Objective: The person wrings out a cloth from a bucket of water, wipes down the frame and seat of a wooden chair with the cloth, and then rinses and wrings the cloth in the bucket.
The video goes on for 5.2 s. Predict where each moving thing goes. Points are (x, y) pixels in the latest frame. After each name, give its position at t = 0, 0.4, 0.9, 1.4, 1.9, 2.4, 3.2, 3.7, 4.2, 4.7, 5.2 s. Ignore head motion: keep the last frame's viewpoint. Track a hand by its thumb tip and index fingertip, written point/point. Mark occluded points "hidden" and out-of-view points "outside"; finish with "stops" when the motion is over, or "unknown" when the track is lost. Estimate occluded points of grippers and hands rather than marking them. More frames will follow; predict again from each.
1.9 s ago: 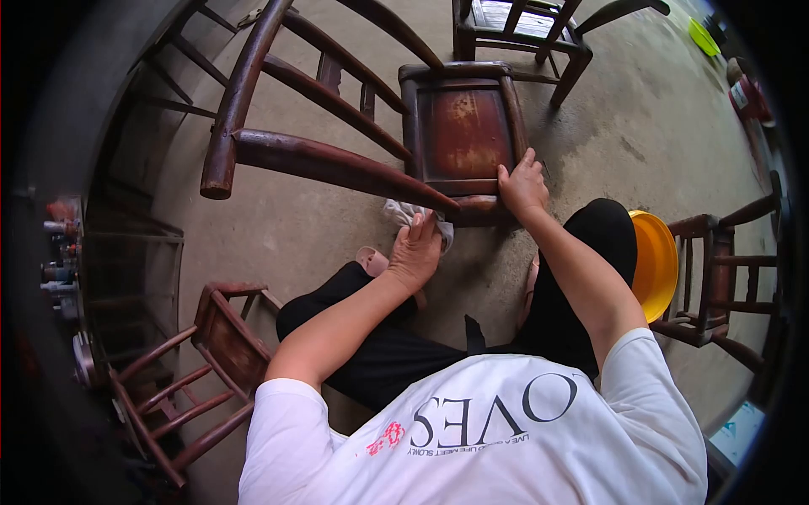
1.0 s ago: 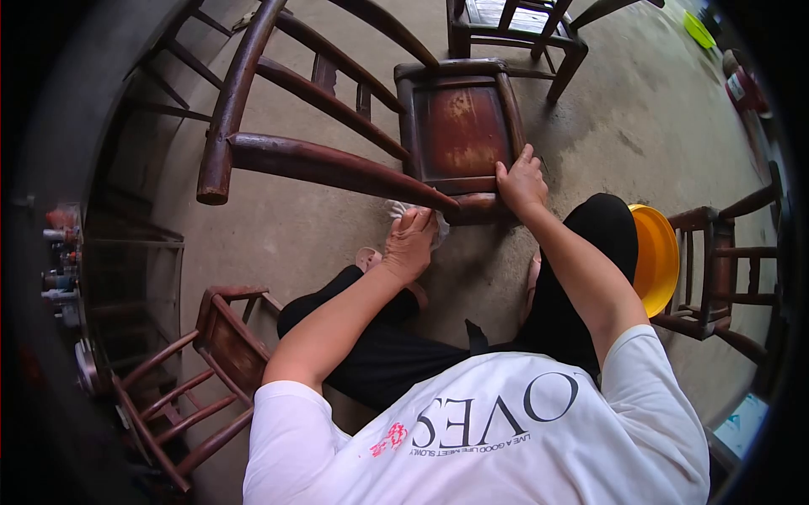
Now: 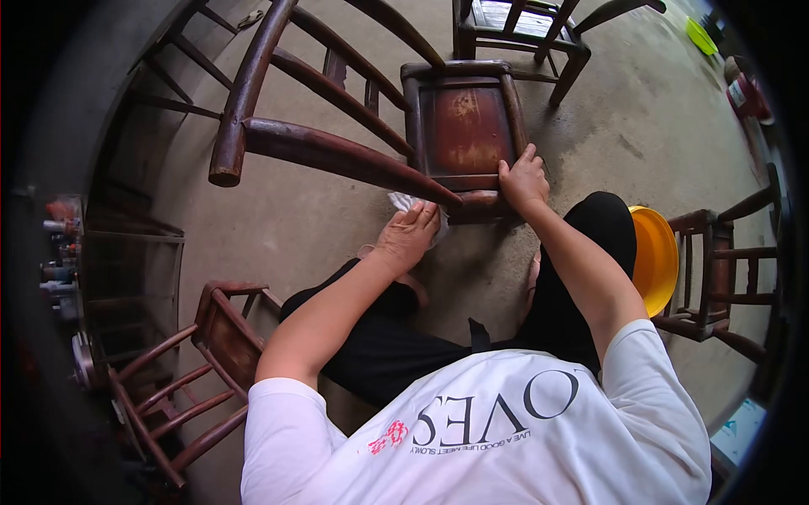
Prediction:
dark red wooden chair: (451, 126) (450, 126) (450, 125) (451, 129) (444, 134) (432, 133) (440, 119) (446, 116) (438, 123) (421, 140) (406, 154)
white cleaning cloth: (415, 206) (413, 202) (440, 233) (457, 238) (484, 201) (445, 218) (480, 198) (433, 182) (426, 198) (425, 208) (466, 203)
left hand: (423, 232)/(434, 208) (426, 221)/(432, 197) (439, 249)/(448, 236) (444, 222)/(460, 221) (396, 174)/(391, 164) (347, 117)/(356, 126) (370, 71)/(375, 85) (361, 65)/(369, 76) (356, 87)/(361, 103) (294, 137)/(304, 144) (297, 127)/(295, 140)
right hand: (502, 163)/(533, 147) (503, 164)/(534, 148) (504, 165)/(534, 148) (448, 251)/(452, 206) (486, 219)/(483, 197) (449, 244)/(443, 223) (502, 220)/(484, 199) (454, 214)/(440, 191) (441, 225)/(440, 211) (449, 230)/(432, 208) (477, 218)/(473, 210)

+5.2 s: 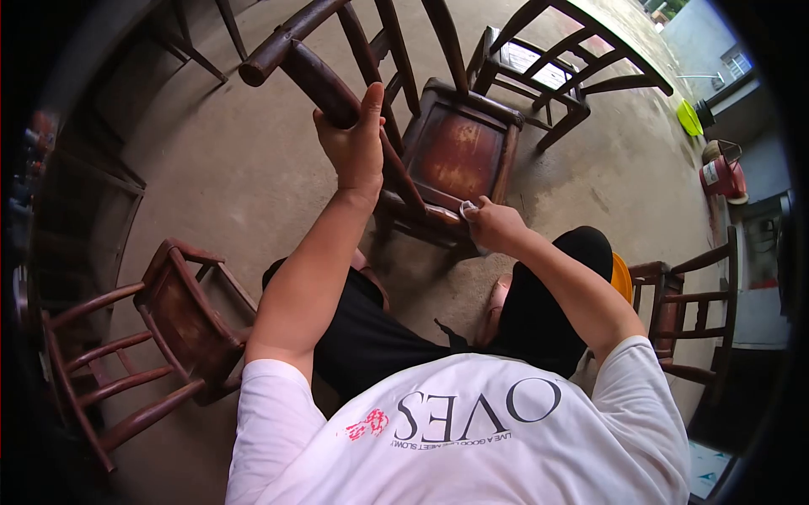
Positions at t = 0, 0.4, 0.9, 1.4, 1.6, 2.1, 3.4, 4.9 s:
dark red wooden chair: (446, 149) (452, 185) (482, 181) (478, 166) (474, 170) (472, 177) (485, 182) (488, 181)
white cleaning cloth: (469, 211) (443, 248) (409, 175) (413, 175) (397, 185) (408, 189) (411, 215) (410, 212)
left hand: (376, 86)/(358, 99) (378, 106)/(374, 110) (392, 100)/(386, 98) (390, 106)/(385, 106) stops
right hand: (477, 226)/(472, 219) (448, 264)/(450, 258) (416, 197)/(412, 181) (429, 198)/(415, 181) (403, 202)/(395, 192) (418, 206)/(412, 189) (424, 241)/(411, 220) (423, 240)/(407, 216)

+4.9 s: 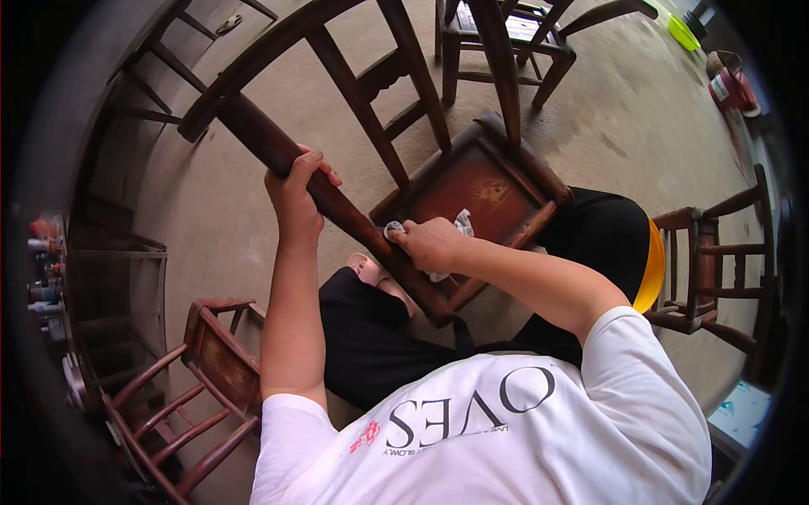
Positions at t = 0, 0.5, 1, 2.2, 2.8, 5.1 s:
dark red wooden chair: (458, 189) (441, 196) (450, 179) hidden hidden hidden
white cleaning cloth: (396, 231) (409, 221) (467, 196) (419, 259) (470, 199) (439, 280)
right hand: (415, 257)/(394, 235) (414, 242)/(410, 226) (428, 225)/(407, 214) (400, 231)/(391, 230) (425, 224)/(402, 215) (455, 292)/(439, 284)

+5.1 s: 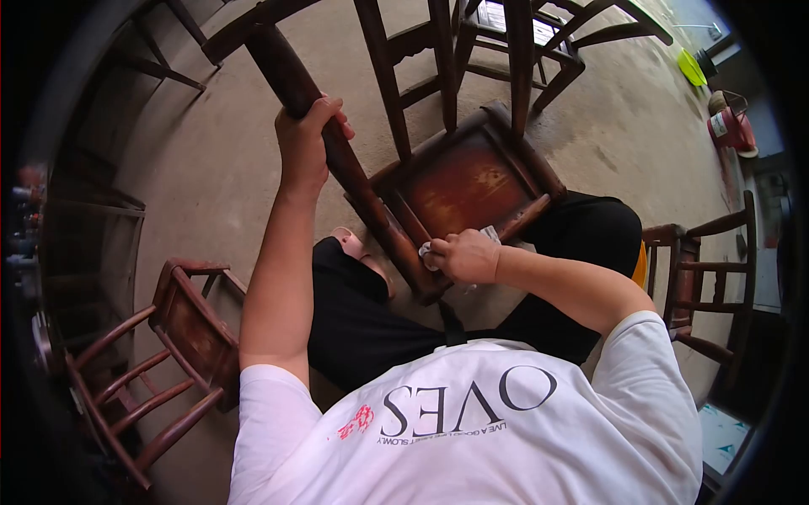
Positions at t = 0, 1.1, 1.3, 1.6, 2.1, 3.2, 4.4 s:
white cleaning cloth: (431, 255) (495, 217) (498, 216) (525, 209) (526, 212) (488, 224) (486, 172)
right hand: (446, 269)/(430, 260) (461, 263)/(454, 255) (463, 260)/(457, 254) (481, 244)/(482, 233) (482, 241)/(481, 234) (436, 236)/(433, 226) (433, 150)/(427, 145)

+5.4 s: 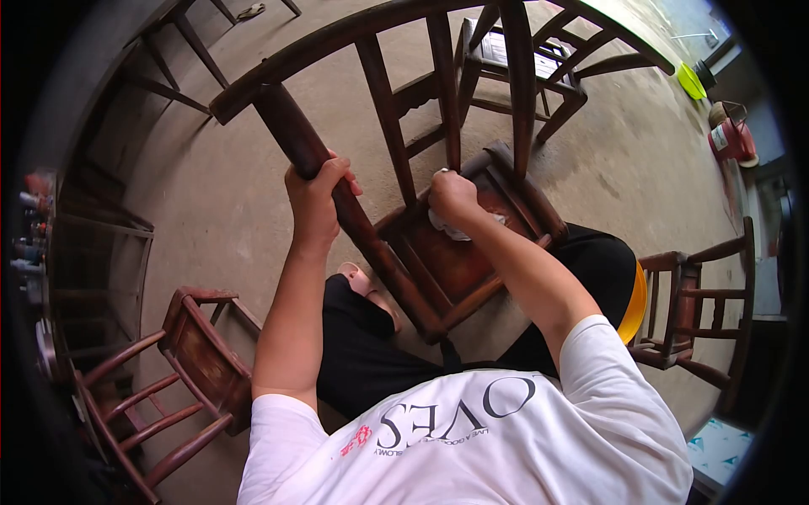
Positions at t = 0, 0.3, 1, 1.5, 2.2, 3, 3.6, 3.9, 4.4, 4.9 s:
dark red wooden chair: (445, 250) (440, 254) (471, 198) (468, 197) (440, 237) (443, 236) (454, 237) (448, 243) (449, 243) (449, 236)
white cleaning cloth: (449, 226) (455, 229) (450, 233) (451, 256) (429, 187) (405, 206) (412, 202) (431, 200) (430, 201) (422, 207)
right hand: (438, 194)/(439, 192) (438, 196)/(434, 192) (441, 207)/(425, 197) (455, 213)/(439, 210) (434, 141)/(431, 126) (414, 156)/(406, 142) (431, 164)/(416, 140) (423, 156)/(416, 139) (427, 153)/(421, 134) (427, 153)/(427, 133)

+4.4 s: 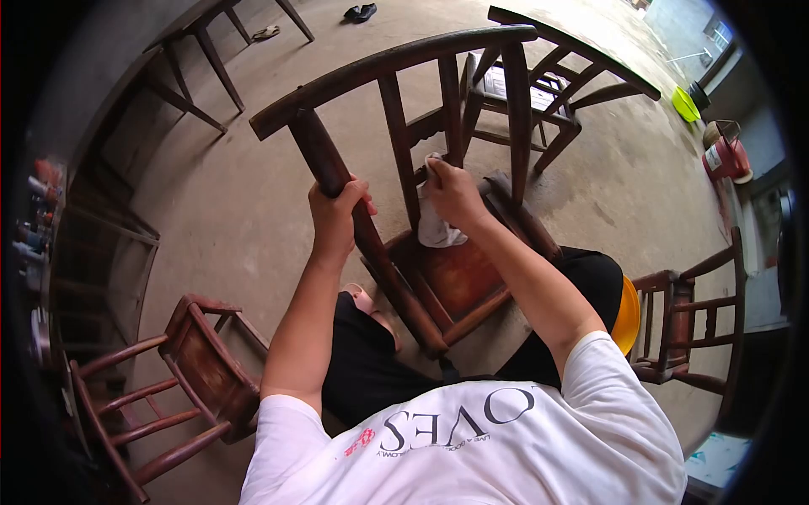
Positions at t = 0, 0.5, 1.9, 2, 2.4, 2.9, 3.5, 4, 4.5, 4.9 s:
dark red wooden chair: (453, 256) (452, 250) (451, 254) (455, 247) (452, 248) (458, 249) (457, 264) (457, 277) (441, 272) (429, 268)
white cleaning cloth: (435, 222) (428, 228) (423, 232) (423, 230) (416, 235) (422, 228) (434, 214) (440, 235) (465, 250) (457, 251)
right hand: (433, 178)/(429, 162) (433, 179)/(434, 161) (425, 185)/(423, 169) (434, 184)/(431, 162) (425, 187)/(421, 167) (435, 185)/(424, 163) (445, 176)/(437, 155) (465, 198)/(448, 189) (470, 216)/(458, 212) (463, 263)/(459, 235)

